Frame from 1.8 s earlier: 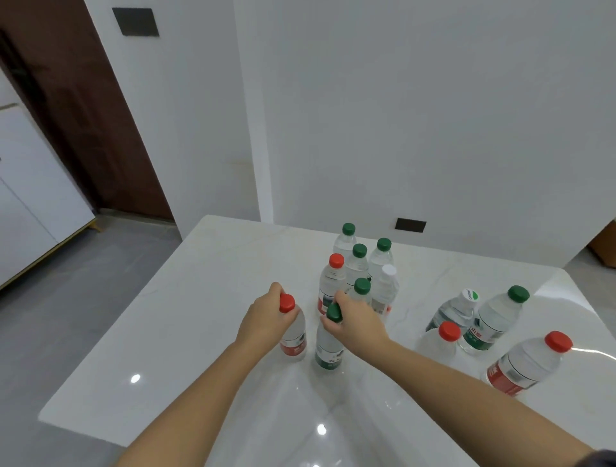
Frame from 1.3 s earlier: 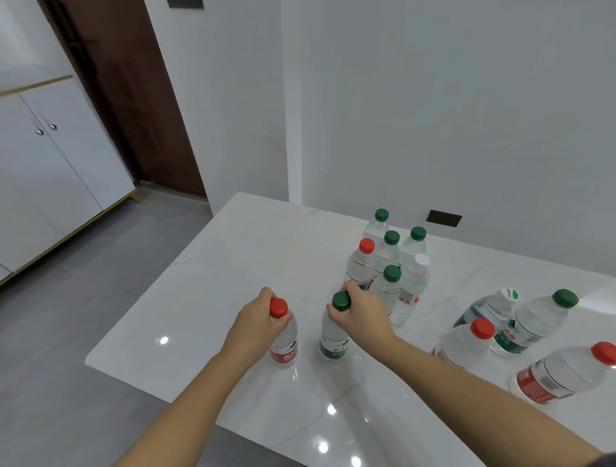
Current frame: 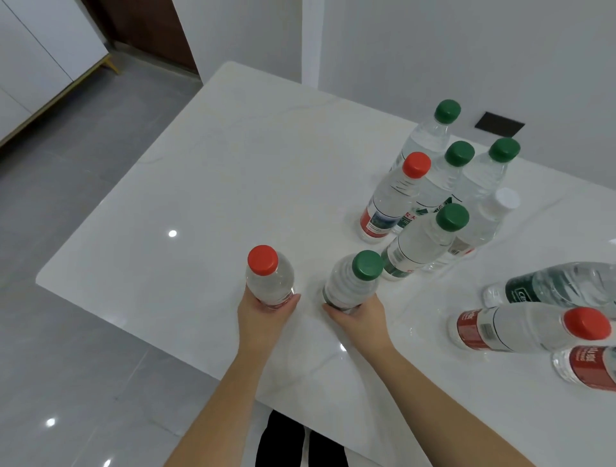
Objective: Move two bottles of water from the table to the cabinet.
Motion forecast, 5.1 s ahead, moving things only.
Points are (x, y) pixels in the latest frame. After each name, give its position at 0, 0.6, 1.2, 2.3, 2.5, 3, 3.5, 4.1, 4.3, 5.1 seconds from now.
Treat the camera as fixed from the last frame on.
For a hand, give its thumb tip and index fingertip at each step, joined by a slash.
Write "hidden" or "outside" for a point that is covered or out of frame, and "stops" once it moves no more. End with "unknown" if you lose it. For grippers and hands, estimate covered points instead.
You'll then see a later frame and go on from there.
red-capped water bottle: (270, 280) (234, 274) hidden hidden hidden hidden hidden outside outside outside
green-capped water bottle: (350, 282) (397, 262) hidden hidden hidden hidden outside outside outside outside
left hand: (298, 297)/(278, 285) (286, 320)/(247, 299) unknown
right hand: (323, 306)/(339, 286) (344, 328)/(363, 283) unknown

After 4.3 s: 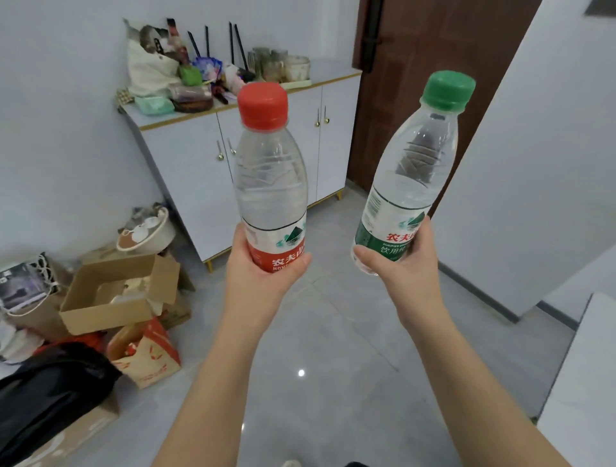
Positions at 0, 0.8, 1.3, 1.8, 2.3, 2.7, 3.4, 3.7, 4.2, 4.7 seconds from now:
red-capped water bottle: (271, 186) (359, 92) (374, 74) (362, 48) (357, 44) (361, 33) (340, 32) (332, 34) (332, 38) (329, 41)
green-capped water bottle: (408, 175) (428, 91) (426, 77) (398, 49) (386, 45) (382, 36) (362, 32) (354, 35) (342, 41) (339, 40)
left hand: (312, 259)/(278, 225) (372, 146)/(352, 126) (382, 122)/(367, 105) (369, 87)/(357, 76) (366, 76)/(352, 71) (369, 59)/(353, 58) (346, 59)/(335, 54) (338, 60)/(329, 54) (335, 64)/(326, 55) (333, 68)/(323, 62)
right hand: (354, 251)/(390, 205) (398, 147)/(418, 121) (402, 126)/(419, 103) (380, 91)/(395, 72) (373, 82)/(384, 66) (373, 68)/(379, 55) (353, 61)/(357, 48) (345, 61)/(349, 50) (337, 66)/(339, 56) (336, 66)/(337, 58)

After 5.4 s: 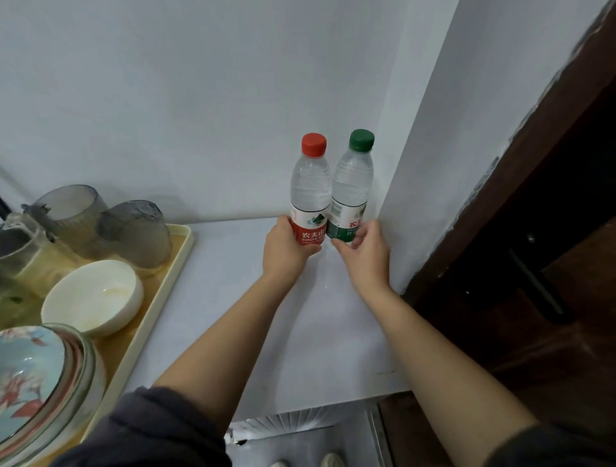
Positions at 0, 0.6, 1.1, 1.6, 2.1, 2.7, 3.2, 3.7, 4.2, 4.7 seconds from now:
red-capped water bottle: (311, 193) (322, 166) (321, 166) (319, 169) (319, 169) hidden hidden hidden hidden hidden
green-capped water bottle: (351, 188) (359, 165) (358, 165) (357, 167) (357, 167) hidden hidden hidden hidden hidden
left hand: (320, 246)/(297, 228) (329, 217)/(307, 207) (325, 218)/(307, 206) (313, 239)/(280, 211) (288, 377)/(243, 353) outside unknown
right hand: (332, 241)/(356, 238) (344, 216)/(349, 227) (346, 216)/(351, 226) (336, 253)/(345, 241) (283, 358)/(275, 302) outside outside unknown

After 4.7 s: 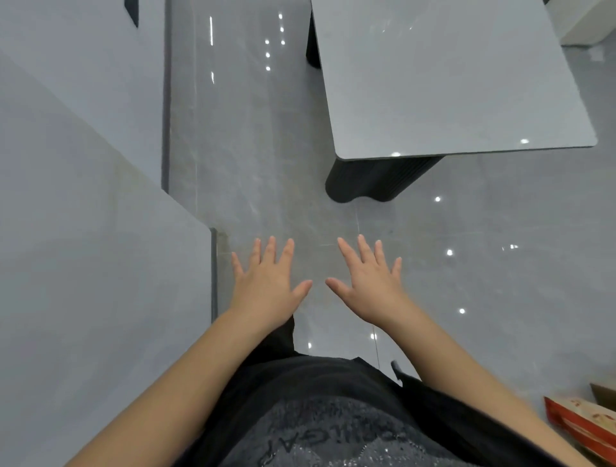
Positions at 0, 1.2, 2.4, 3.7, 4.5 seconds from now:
left hand: (310, 274)/(289, 231) (293, 20)/(287, 3) outside outside outside
right hand: (327, 274)/(342, 235) (312, 16)/(332, 5) outside outside outside

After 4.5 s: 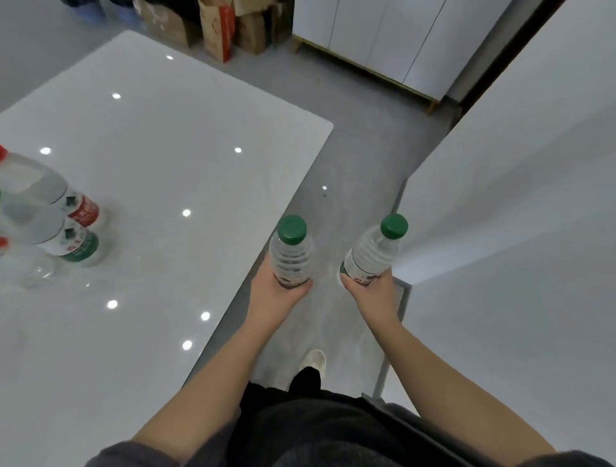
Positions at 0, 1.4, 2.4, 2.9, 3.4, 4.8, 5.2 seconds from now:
green-capped water bottle: (372, 253) outside outside outside outside outside outside
green-capped water bottle: (291, 254) outside outside outside outside outside outside
left hand: (311, 283)/(296, 264) outside outside outside outside outside outside
right hand: (341, 277)/(360, 259) outside outside outside outside outside outside

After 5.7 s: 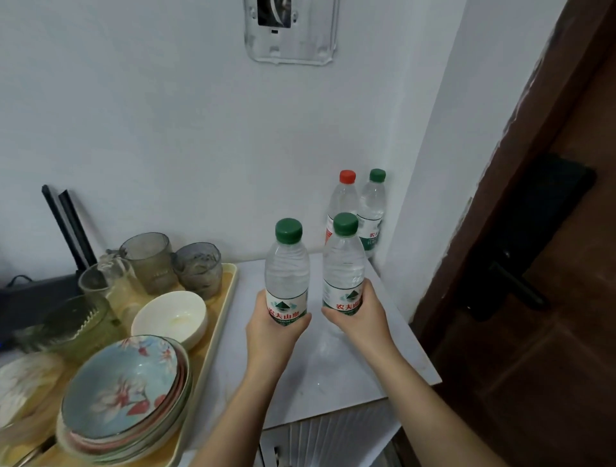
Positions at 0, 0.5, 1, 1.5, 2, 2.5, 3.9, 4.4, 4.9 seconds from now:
green-capped water bottle: (344, 270) (342, 263) (333, 259) (321, 231) (316, 222) (313, 217) hidden hidden hidden
green-capped water bottle: (287, 274) (290, 273) (291, 265) (289, 234) (286, 221) (283, 220) hidden hidden hidden
left hand: (308, 317)/(285, 294) (311, 308)/(289, 291) (306, 309)/(289, 283) (305, 272)/(284, 256) (301, 257)/(281, 243) (297, 255)/(281, 244) outside unknown
right hand: (321, 309)/(343, 280) (323, 303)/(339, 277) (325, 302)/(339, 273) (315, 271)/(331, 243) (311, 259)/(331, 258) (311, 252)/(324, 255) outside unknown

